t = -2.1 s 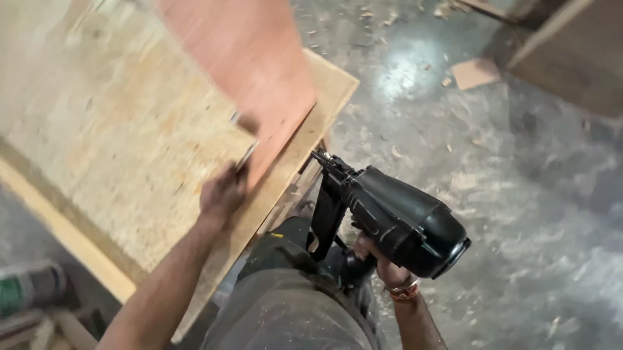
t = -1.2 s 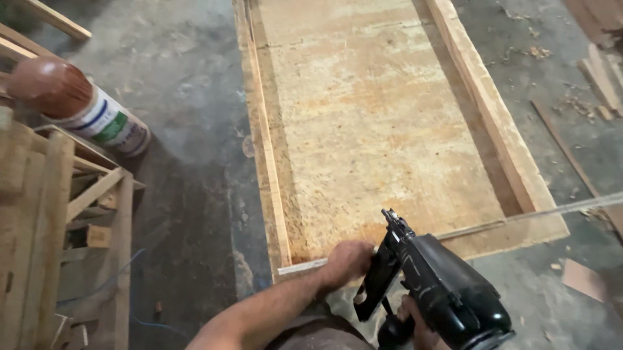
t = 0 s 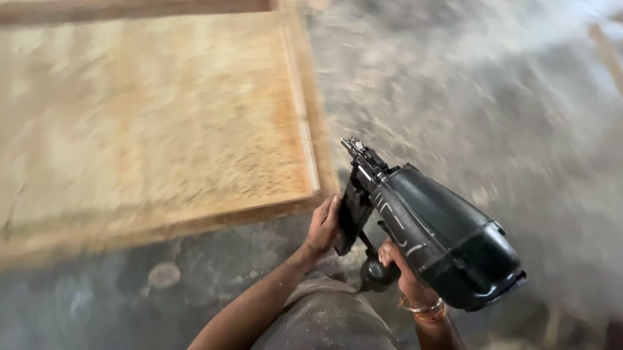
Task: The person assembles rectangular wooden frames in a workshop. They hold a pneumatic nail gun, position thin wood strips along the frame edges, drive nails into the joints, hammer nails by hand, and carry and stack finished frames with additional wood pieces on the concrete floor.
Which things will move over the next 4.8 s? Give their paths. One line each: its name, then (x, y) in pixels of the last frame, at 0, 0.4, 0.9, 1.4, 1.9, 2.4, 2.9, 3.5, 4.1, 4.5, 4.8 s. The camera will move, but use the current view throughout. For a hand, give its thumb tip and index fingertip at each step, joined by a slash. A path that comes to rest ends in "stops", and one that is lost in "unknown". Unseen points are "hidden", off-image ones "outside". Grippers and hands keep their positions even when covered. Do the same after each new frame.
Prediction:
black pneumatic nail gun: (419, 224) outside outside outside outside hidden hidden hidden hidden hidden hidden
left hand: (339, 199)/(348, 202) outside outside outside outside outside outside outside outside outside outside
right hand: (389, 244)/(388, 247) outside outside outside outside outside outside outside outside outside outside

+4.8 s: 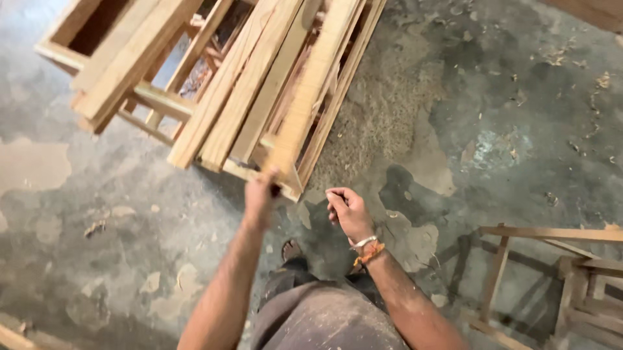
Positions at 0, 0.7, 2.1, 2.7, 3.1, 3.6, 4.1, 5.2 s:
long wooden batten: (313, 83) (333, 86) outside outside outside outside outside outside
left hand: (277, 161)/(280, 169) (314, 208)/(298, 205) outside outside outside outside outside outside
right hand: (329, 190)/(326, 192) (333, 108)/(307, 127) outside outside outside outside outside outside

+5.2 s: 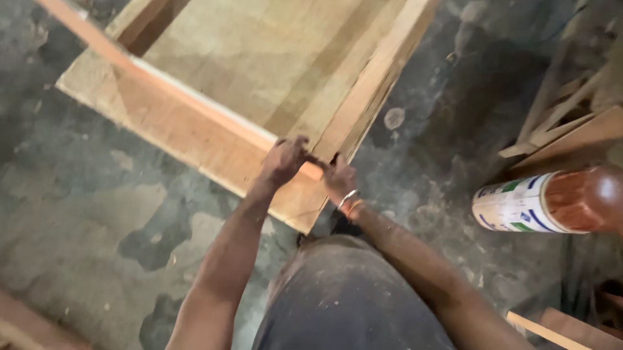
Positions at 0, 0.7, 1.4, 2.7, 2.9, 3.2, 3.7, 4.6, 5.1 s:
wooden frame with plywood end panels: (180, 97) (187, 96) (200, 103) (174, 90) (173, 87) (169, 86) outside stops
long wooden batten: (375, 78) (367, 92) (361, 99) (402, 21) (411, 8) (410, 15) (285, 78) stops
left hand: (315, 153)/(312, 139) (331, 156)/(321, 148) (323, 158)/(316, 159) (324, 164)/(309, 154) (322, 163)/(310, 152) (317, 165)/(306, 158) (338, 93)/(334, 83) (518, 30)/(515, 31) outside
right hand: (316, 153)/(326, 153) (321, 147)/(319, 154) (323, 156)/(322, 160) (321, 160)/(320, 159) (322, 161)/(321, 161) (327, 167)/(323, 164) (391, 128)/(385, 129) outside/(555, 3) outside

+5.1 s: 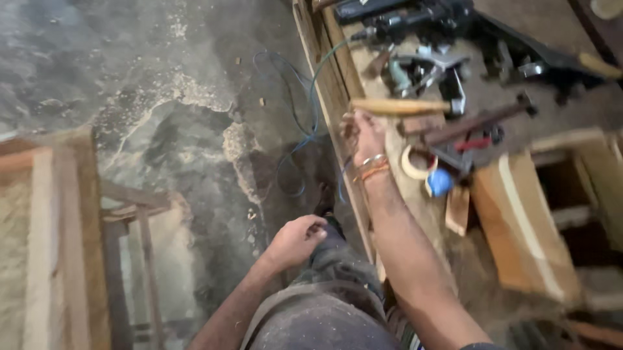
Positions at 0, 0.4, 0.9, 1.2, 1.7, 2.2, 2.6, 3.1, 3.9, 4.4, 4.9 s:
black pneumatic nail gun: (414, 15) (422, 18) (426, 17) (363, 31) (192, 162) outside outside outside outside outside outside
wooden frame with plywood end panels: (18, 156) (18, 156) (18, 156) (18, 156) (18, 156) (18, 156) (18, 156) outside outside outside outside
long wooden batten: (41, 253) (41, 253) (41, 253) (41, 253) (41, 253) (41, 253) (41, 253) (41, 253) (41, 253) (41, 253) outside
left hand: (323, 235)/(323, 225) (382, 127)/(382, 123) (333, 152)/(331, 152) (313, 185)/(310, 184) (276, 328)/(273, 321) outside outside outside outside outside outside
right hand: (357, 109)/(354, 106) (421, 26)/(418, 30) (430, 17)/(419, 16) (370, 6)/(365, 15) (198, 186)/(211, 180) outside outside outside outside outside outside

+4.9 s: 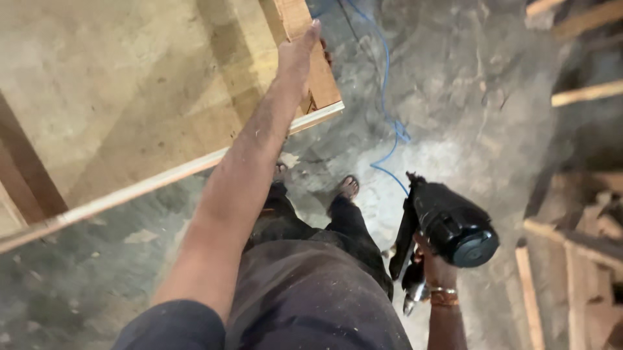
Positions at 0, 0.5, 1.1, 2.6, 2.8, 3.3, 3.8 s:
black pneumatic nail gun: (443, 228) (392, 230) (388, 191) (389, 192) (390, 199) (357, 206) (357, 194)
wooden frame with plywood end panels: (136, 192) (82, 210) (78, 209) (69, 212) (65, 210) (261, 142) (270, 136)
long wooden batten: (304, 44) (306, 49) (308, 56) (307, 57) (306, 57) (307, 60) (316, 73)
left hand: (316, 25)/(317, 38) (326, 110)/(324, 96) (331, 111)/(328, 101) (329, 112)/(321, 113) (331, 110)/(319, 114) (317, 112)/(315, 110) (312, 25)/(313, 34)
right hand: (416, 238)/(419, 243) (358, 233)/(363, 227) (358, 204)/(357, 204) (356, 207)/(358, 182) (354, 210)/(358, 187) (332, 217)/(330, 196) (334, 207)/(329, 182)

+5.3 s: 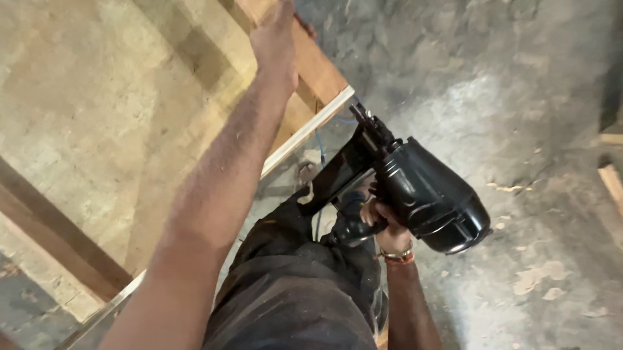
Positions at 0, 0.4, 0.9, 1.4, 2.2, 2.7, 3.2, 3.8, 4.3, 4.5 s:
black pneumatic nail gun: (404, 190) (457, 144) outside outside hidden outside outside outside outside outside
wooden frame with plywood end panels: (287, 148) (287, 148) (287, 148) (287, 148) (287, 148) (287, 148) (287, 148) outside outside outside
long wooden batten: (307, 53) outside outside outside outside outside outside outside outside outside
left hand: (290, 2)/(294, 21) (291, 5)/(293, 21) (269, 5)/(255, 22) outside outside outside outside outside outside outside
right hand: (380, 205)/(372, 190) (412, 156)/(412, 160) outside outside outside outside outside outside outside outside

